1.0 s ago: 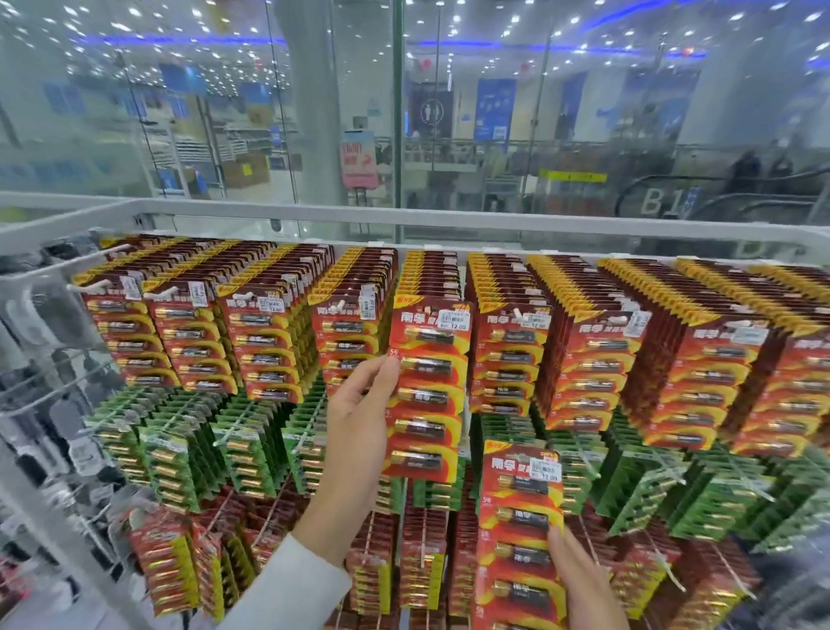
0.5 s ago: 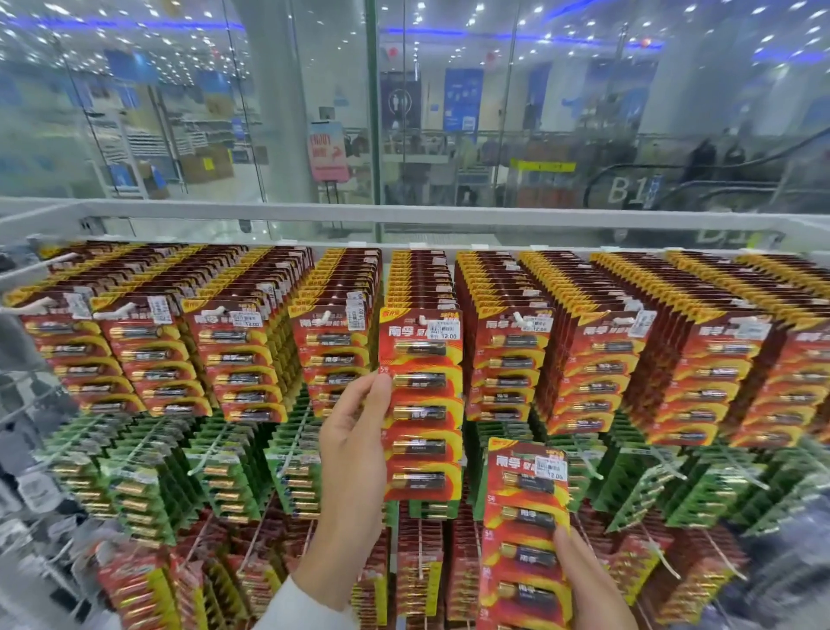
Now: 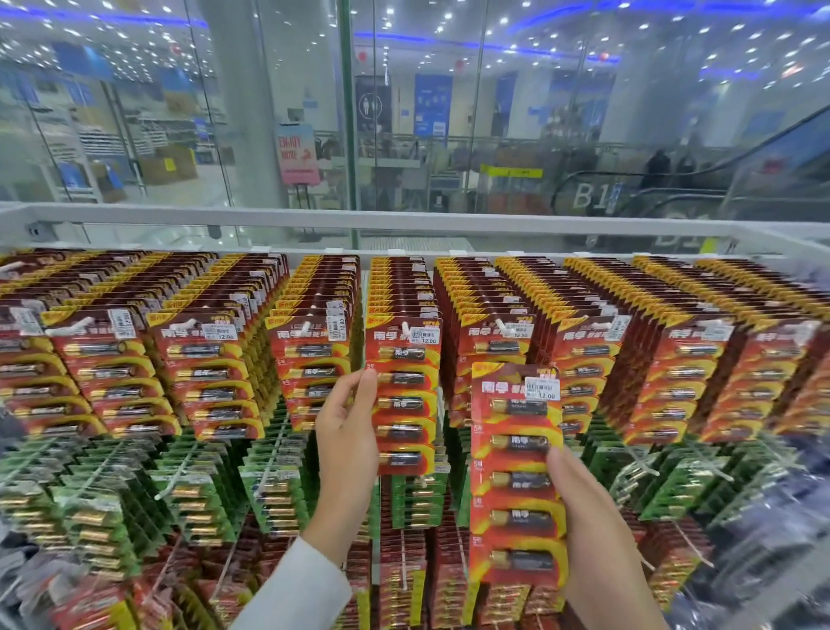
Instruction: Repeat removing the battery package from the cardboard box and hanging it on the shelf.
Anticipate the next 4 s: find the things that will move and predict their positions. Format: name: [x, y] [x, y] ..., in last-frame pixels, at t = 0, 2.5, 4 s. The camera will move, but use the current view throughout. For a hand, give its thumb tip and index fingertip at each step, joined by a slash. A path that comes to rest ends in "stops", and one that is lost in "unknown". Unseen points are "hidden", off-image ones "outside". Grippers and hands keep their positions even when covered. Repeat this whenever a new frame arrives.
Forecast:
left hand: [368, 367]/[383, 370] outside outside
right hand: [562, 441]/[524, 416] outside outside

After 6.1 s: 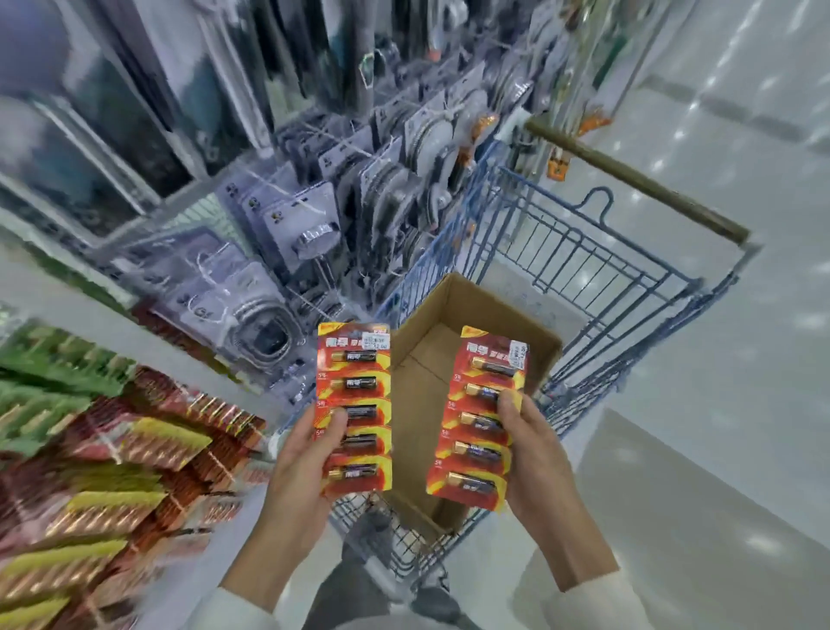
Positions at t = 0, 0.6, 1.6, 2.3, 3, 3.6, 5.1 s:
red and yellow battery pack: [354, 408] outside hidden hidden hidden hidden hidden
red and yellow battery pack: [479, 417] [133, 619] hidden hidden hidden hidden hidden
left hand: [341, 426]/[346, 404] outside unknown
right hand: [502, 396]/[484, 387] [84, 628]/[80, 587] unknown

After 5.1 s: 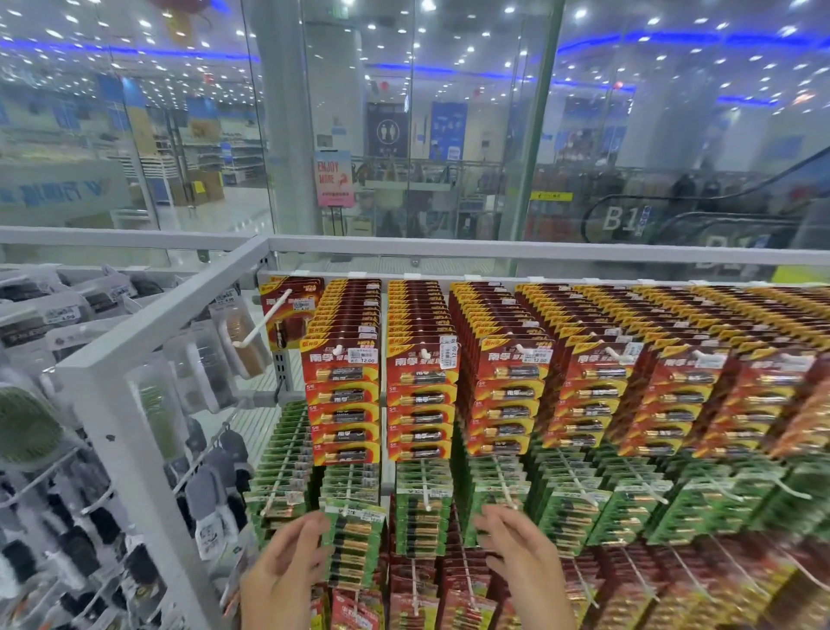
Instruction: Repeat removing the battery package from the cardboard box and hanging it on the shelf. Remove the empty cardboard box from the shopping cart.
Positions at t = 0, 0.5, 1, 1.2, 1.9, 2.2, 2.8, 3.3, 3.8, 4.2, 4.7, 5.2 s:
left hand: [318, 515]/[324, 512] [502, 626]/[511, 625] outside outside outside outside outside outside outside outside unknown
right hand: [490, 512]/[479, 509] outside outside outside outside outside outside outside outside outside outside unknown

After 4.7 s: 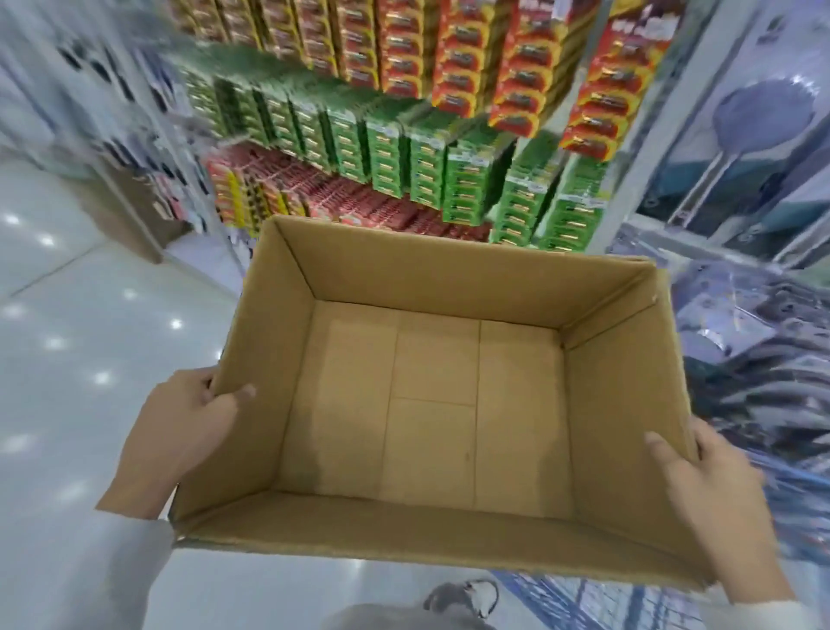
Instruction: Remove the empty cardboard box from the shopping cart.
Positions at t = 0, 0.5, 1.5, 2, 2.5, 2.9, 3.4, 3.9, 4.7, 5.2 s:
open brown cardboard box: [434, 403] outside hidden hidden hidden hidden hidden hidden hidden hidden
left hand: [235, 397]/[230, 419] outside unknown
right hand: [640, 435]/[640, 427] [113, 452]/[116, 443] unknown

